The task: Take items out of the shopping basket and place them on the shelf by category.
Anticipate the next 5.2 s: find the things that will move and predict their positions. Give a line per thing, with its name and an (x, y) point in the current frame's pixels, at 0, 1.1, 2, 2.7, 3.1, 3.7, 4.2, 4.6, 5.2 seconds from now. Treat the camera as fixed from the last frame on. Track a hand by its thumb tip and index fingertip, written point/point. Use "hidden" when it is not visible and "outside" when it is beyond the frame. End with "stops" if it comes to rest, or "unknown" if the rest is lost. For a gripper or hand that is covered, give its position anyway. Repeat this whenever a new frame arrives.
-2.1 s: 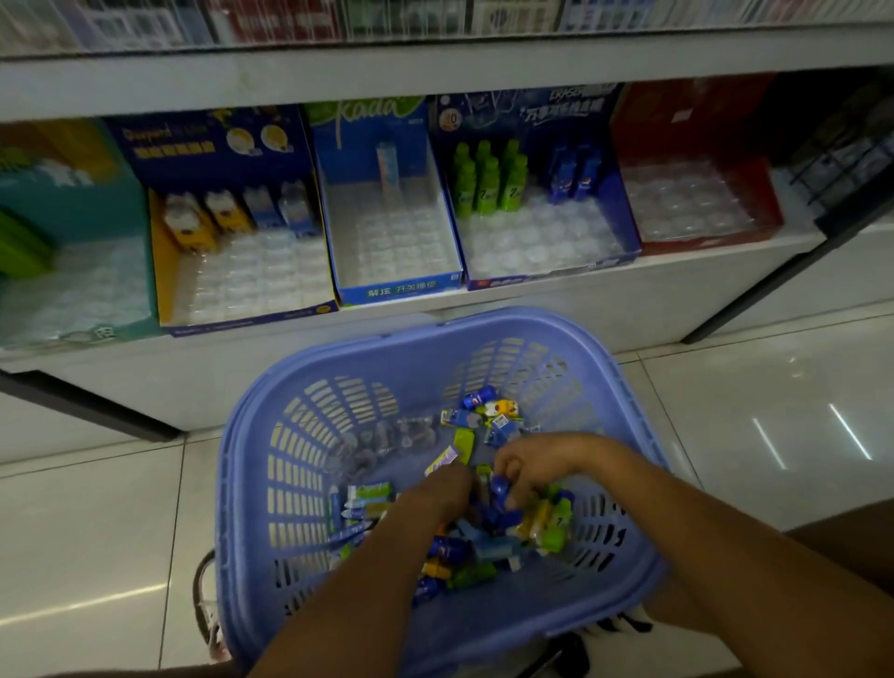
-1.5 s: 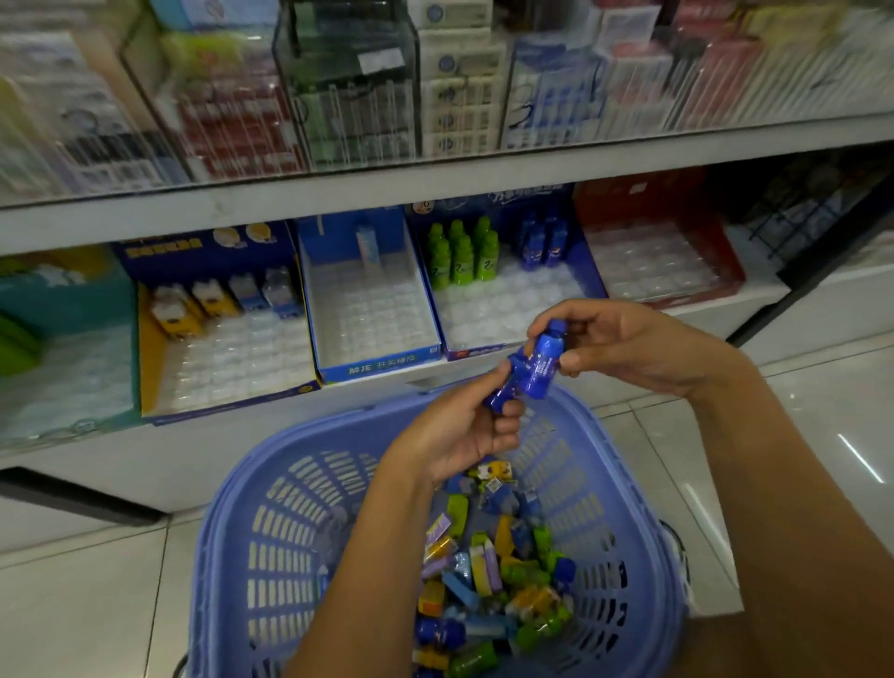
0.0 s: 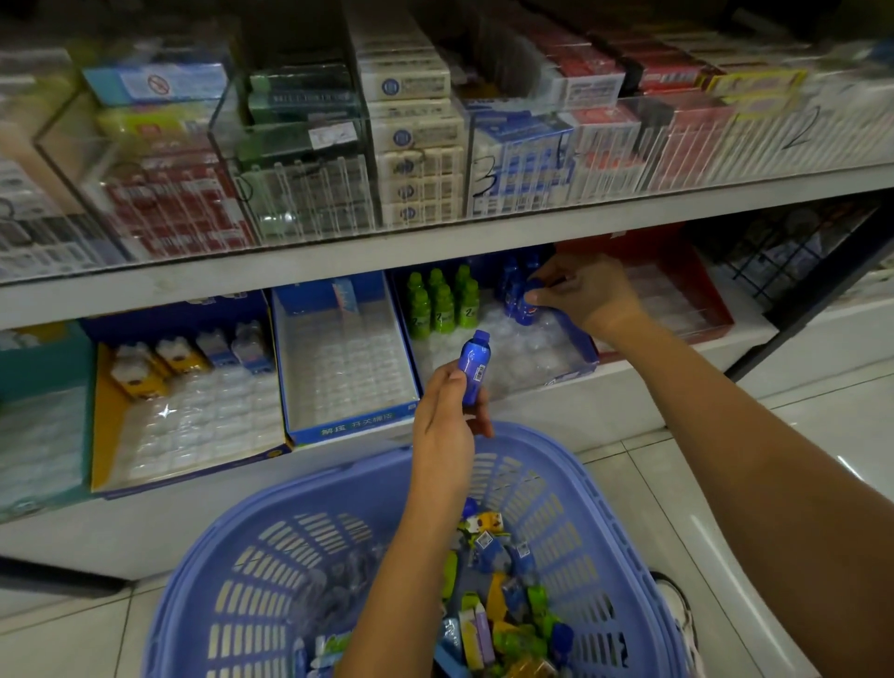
blue bottle-shaped eraser: (472, 368) (510, 352) (516, 349) (551, 303) (551, 306) (547, 313) stops
blue bottle-shaped eraser: (560, 642) (560, 642) (560, 642) (560, 642) (560, 642) (560, 642) (483, 604) (423, 574) (356, 600)
left hand: (456, 372)/(481, 372) (514, 382)/(506, 342) (509, 369)/(504, 334) (531, 416)/(500, 353) (525, 424)/(501, 357) (478, 488)/(475, 488) outside/(433, 612) (425, 561)/(429, 576) (382, 546)/(377, 571)
right hand: (528, 296)/(535, 281) (509, 317)/(513, 314) (528, 326)/(527, 317) (553, 309)/(539, 288) (551, 316)/(541, 288) (503, 439)/(533, 429) (555, 627)/(520, 604) (435, 582)/(438, 564) outside

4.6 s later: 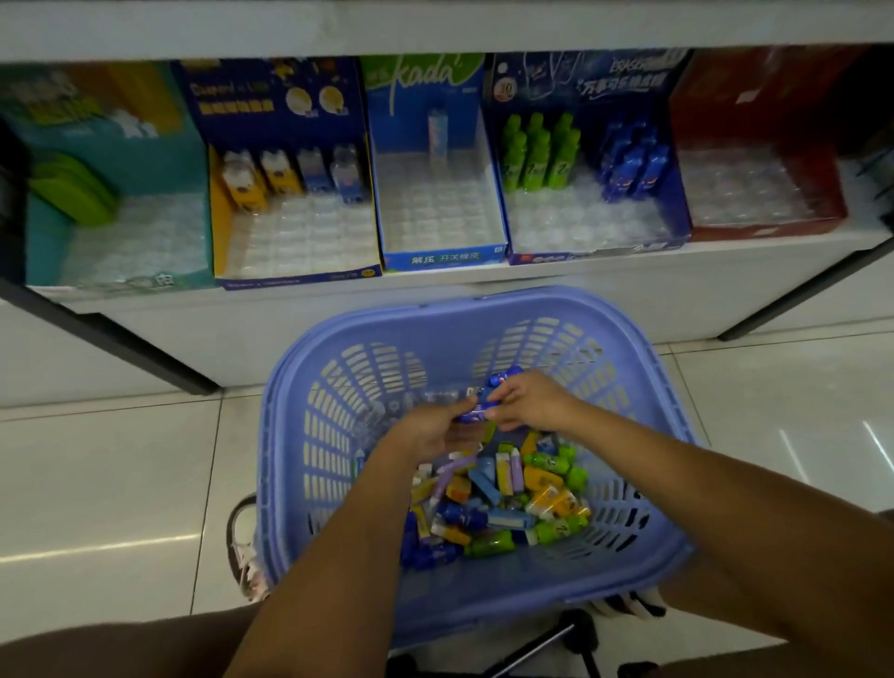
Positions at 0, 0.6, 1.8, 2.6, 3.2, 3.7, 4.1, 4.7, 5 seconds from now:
blue bottle-shaped eraser: (464, 517) (456, 509) (617, 127) hidden hidden hidden hidden (592, 134) (592, 134)
blue bottle-shaped eraser: (476, 412) (420, 419) (544, 294) (553, 240) (599, 167) (591, 162) stops
left hand: (477, 404)/(480, 416) (442, 385)/(438, 401) (561, 263)/(584, 242) (558, 229)/(583, 211) (596, 265)/(569, 213) (589, 279)/(562, 218) (598, 269)/(596, 251) (487, 495)/(487, 473) (473, 463)/(473, 480)
right hand: (487, 419)/(488, 408) (458, 520)/(466, 506) (621, 108)/(622, 109) (604, 116)/(610, 104) (609, 140)/(619, 131) (590, 151)/(591, 132) (589, 152)/(599, 135) (529, 437)/(524, 391) (527, 415)/(518, 391)

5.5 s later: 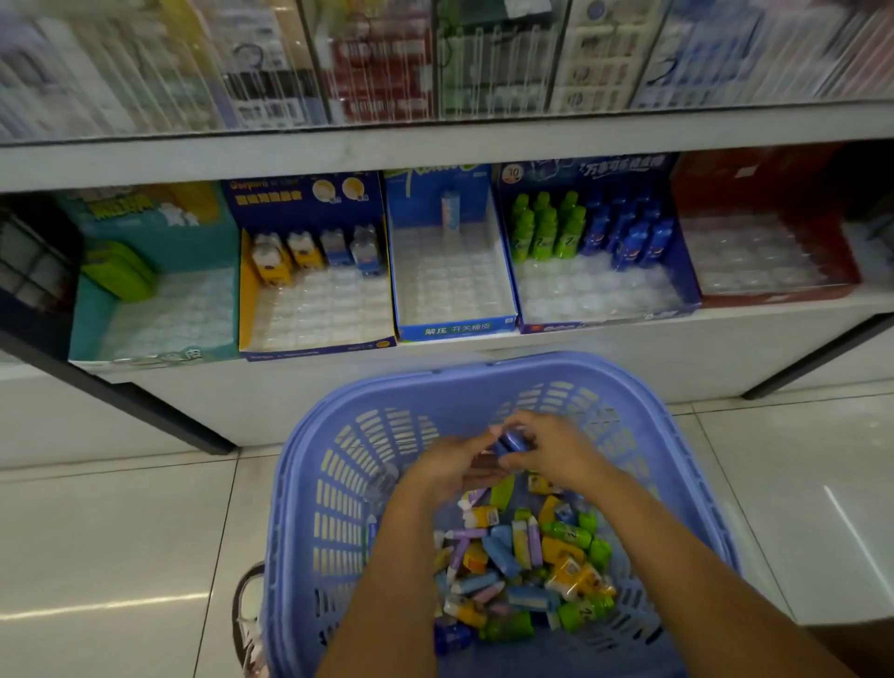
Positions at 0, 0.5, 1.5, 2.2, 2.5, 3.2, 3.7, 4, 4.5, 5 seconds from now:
blue cartoon eraser with clear cap: (514, 442) (433, 328) (344, 250) hidden hidden (366, 254) stops
blue cartoon eraser with clear cap: (482, 457) (332, 331) (286, 321) (352, 255) (368, 262) (369, 271) stops
blue cartoon eraser with clear cap: hidden (575, 487) (575, 487) (575, 487) (575, 487) (575, 487) (575, 487) (575, 487) (575, 487) (561, 441)
blue cartoon eraser with clear cap: hidden (496, 458) (496, 458) (496, 458) (496, 458) (496, 458) (494, 459) (489, 452) (478, 438) (467, 450)
left hand: (499, 429)/(505, 447) (320, 338)/(332, 327) (279, 328)/(281, 322) (344, 322)/(324, 285) (359, 335)/(352, 305) (444, 413)/(444, 439) (485, 541)/(479, 553) (469, 511)/(468, 511) (475, 433)/(482, 444) (477, 429)/(475, 451)
right hand: (498, 463)/(498, 431) (434, 312)/(439, 309) (334, 253)/(332, 234) (359, 246)/(362, 232) (366, 257)/(371, 244) (474, 410)/(487, 395) (507, 468)/(501, 451) (505, 491)/(506, 460) (556, 456)/(546, 434) (580, 490)/(580, 494)

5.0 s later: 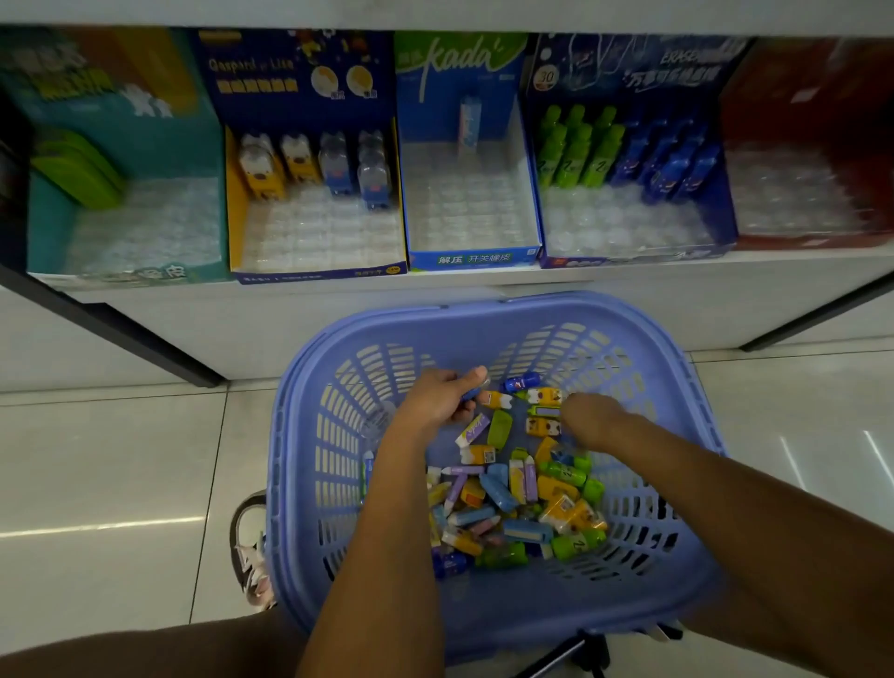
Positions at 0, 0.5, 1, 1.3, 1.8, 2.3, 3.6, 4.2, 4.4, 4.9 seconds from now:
blue cartoon eraser with clear cap: (570, 384) (566, 302) (418, 226) (337, 180) (337, 183) stops
blue cartoon eraser with clear cap: (471, 390) (470, 312) (345, 259) (283, 275) (299, 283) (335, 265) (374, 202) stops
yellow cartoon eraser: (543, 426) (543, 426) (543, 426) (543, 426) (543, 426) (543, 426) (543, 426) (535, 426) (532, 434) (514, 393)
yellow cartoon eraser: (478, 454) (478, 454) (478, 454) (478, 454) (478, 454) (478, 454) (478, 454) (484, 454) (483, 455) (448, 403)
left hand: (482, 369)/(479, 392) (480, 283)/(501, 293) (328, 229)/(361, 229) (260, 248)/(290, 243) (276, 253)/(302, 247) (293, 228)/(329, 245) (390, 278)/(410, 304) (477, 456)/(481, 446) (480, 449)/(481, 449) (490, 417)/(477, 420)
right hand: (578, 433)/(580, 437) (541, 322)/(528, 309) (382, 183)/(386, 207) (319, 176)/(319, 156) (324, 173)/(328, 152) (321, 203)/(301, 157) (410, 239)/(415, 220) (546, 434)/(540, 422) (540, 430)/(531, 410) (509, 395)/(521, 399)

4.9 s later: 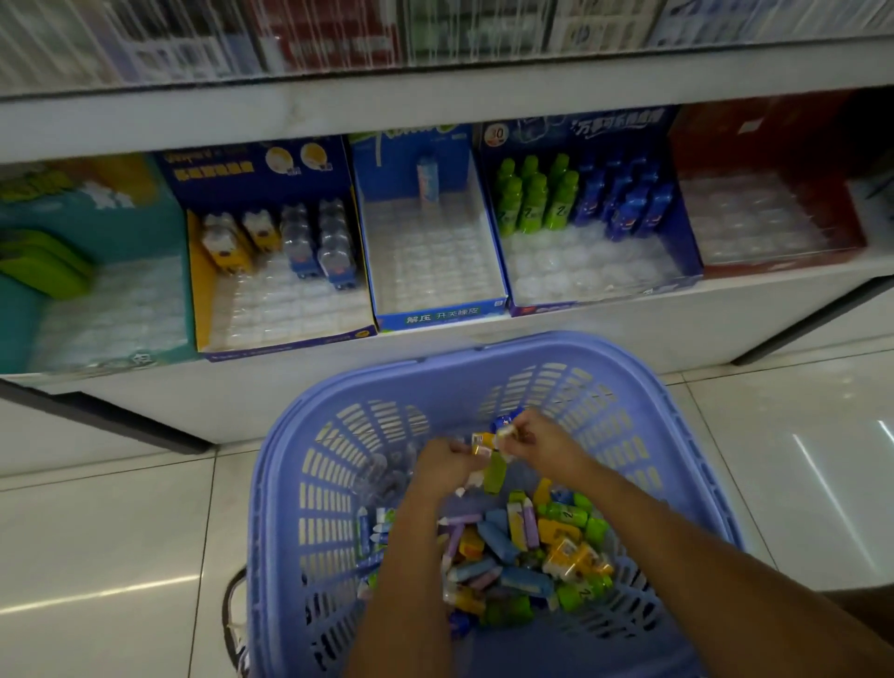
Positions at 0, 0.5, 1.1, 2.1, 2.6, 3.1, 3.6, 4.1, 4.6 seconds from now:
yellow cartoon eraser: (504, 435) (405, 315) (263, 242) stops
yellow cartoon eraser: (435, 460) (342, 379) (152, 371) (266, 307) (223, 260) stops
yellow cartoon eraser: (535, 433) (535, 433) (535, 433) (535, 433) (535, 433) (535, 433) (529, 439) (523, 445) (453, 451)
left hand: (482, 462)/(468, 468) (354, 330)/(350, 368) (123, 336)/(174, 356) (255, 334)/(245, 298) (298, 354)/(281, 316) (288, 353)/(279, 315) (451, 423)/(455, 441) (488, 511)/(487, 519) (452, 462)/(455, 475)
right hand: (499, 438)/(512, 441) (402, 327)/(390, 301) (261, 222)/(255, 209) (284, 294)/(279, 286) (218, 247)/(200, 233) (217, 252)/(210, 228) (508, 434)/(503, 412) (539, 438)/(536, 431) (495, 447)/(480, 429)

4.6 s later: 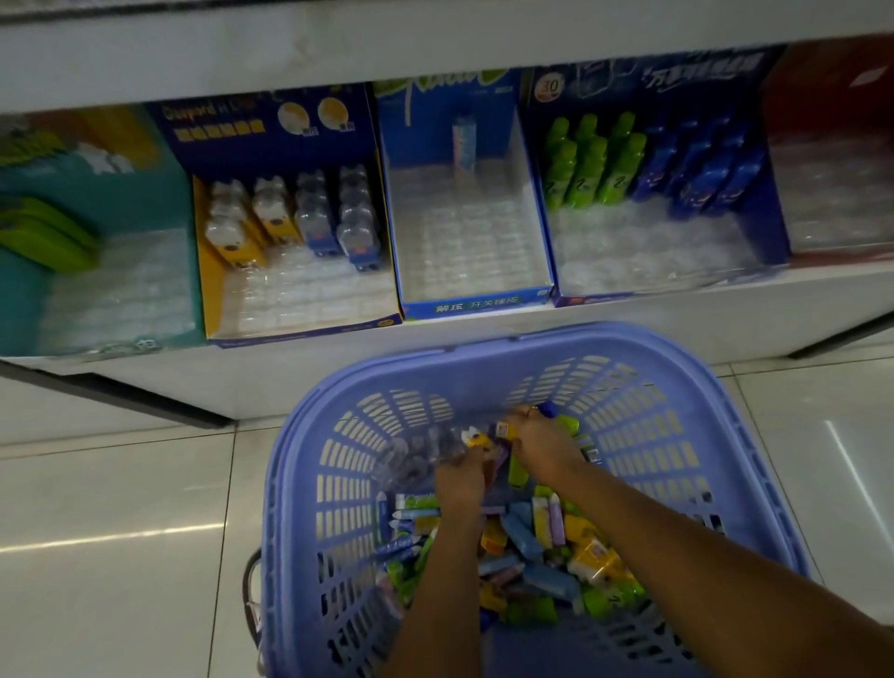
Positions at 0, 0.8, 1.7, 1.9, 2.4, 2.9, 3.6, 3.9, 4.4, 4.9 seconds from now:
yellow cartoon eraser: (508, 429) (525, 440) (269, 228) (276, 234) stops
yellow cartoon eraser: (478, 440) (471, 415) (224, 329) (226, 328) (259, 315) (242, 254) (234, 261) stops
yellow cartoon eraser: (590, 559) (590, 559) (590, 559) (590, 559) (590, 559) (590, 559) (590, 559) (590, 559) (590, 558) (592, 493)
left hand: (476, 452)/(479, 467) (467, 397)/(477, 429) (218, 335)/(235, 335) (216, 335)/(234, 333) (257, 334)/(255, 312) (248, 328)/(247, 333) (265, 325)/(269, 353) (452, 425)/(442, 449) (504, 527)/(497, 515) (501, 532)/(494, 525)
right hand: (522, 437)/(506, 416) (503, 428)/(509, 429) (273, 228)/(258, 196) (272, 232)/(257, 212) (253, 249)/(245, 230) (228, 251)/(235, 230) (231, 264)/(216, 220) (504, 443)/(510, 447) (579, 570)/(581, 538) (605, 494)/(608, 499)

